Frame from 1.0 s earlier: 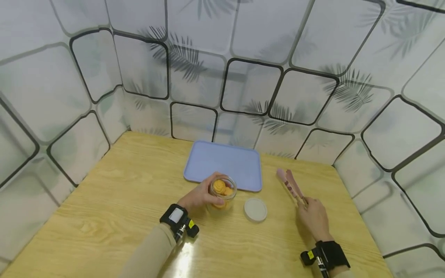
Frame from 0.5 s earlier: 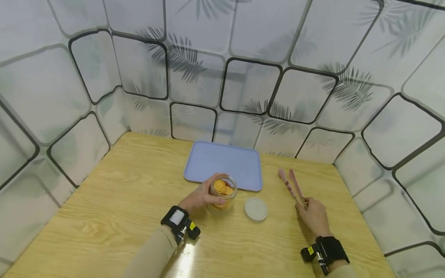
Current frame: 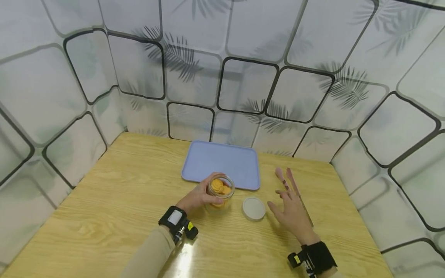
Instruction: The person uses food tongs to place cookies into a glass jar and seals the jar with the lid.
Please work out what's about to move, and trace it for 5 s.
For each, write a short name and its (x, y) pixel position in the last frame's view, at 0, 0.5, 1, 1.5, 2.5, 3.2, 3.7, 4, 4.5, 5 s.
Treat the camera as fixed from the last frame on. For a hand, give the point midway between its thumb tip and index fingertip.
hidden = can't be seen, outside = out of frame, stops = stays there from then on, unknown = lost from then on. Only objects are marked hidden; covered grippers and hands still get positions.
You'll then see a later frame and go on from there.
round white jar lid: (254, 208) (252, 207) (250, 188) (227, 182) (219, 183) stops
right hand: (272, 196) (248, 205) (245, 185) (223, 180) (215, 184) (215, 186) (216, 183) (220, 179) (225, 179) (218, 181)

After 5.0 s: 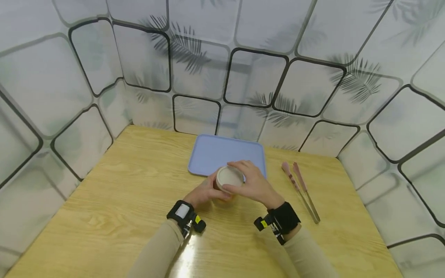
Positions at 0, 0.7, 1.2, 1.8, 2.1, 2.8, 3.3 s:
right hand: (226, 175) (227, 176) (227, 179) (225, 177) (219, 179) (219, 184) (221, 183)

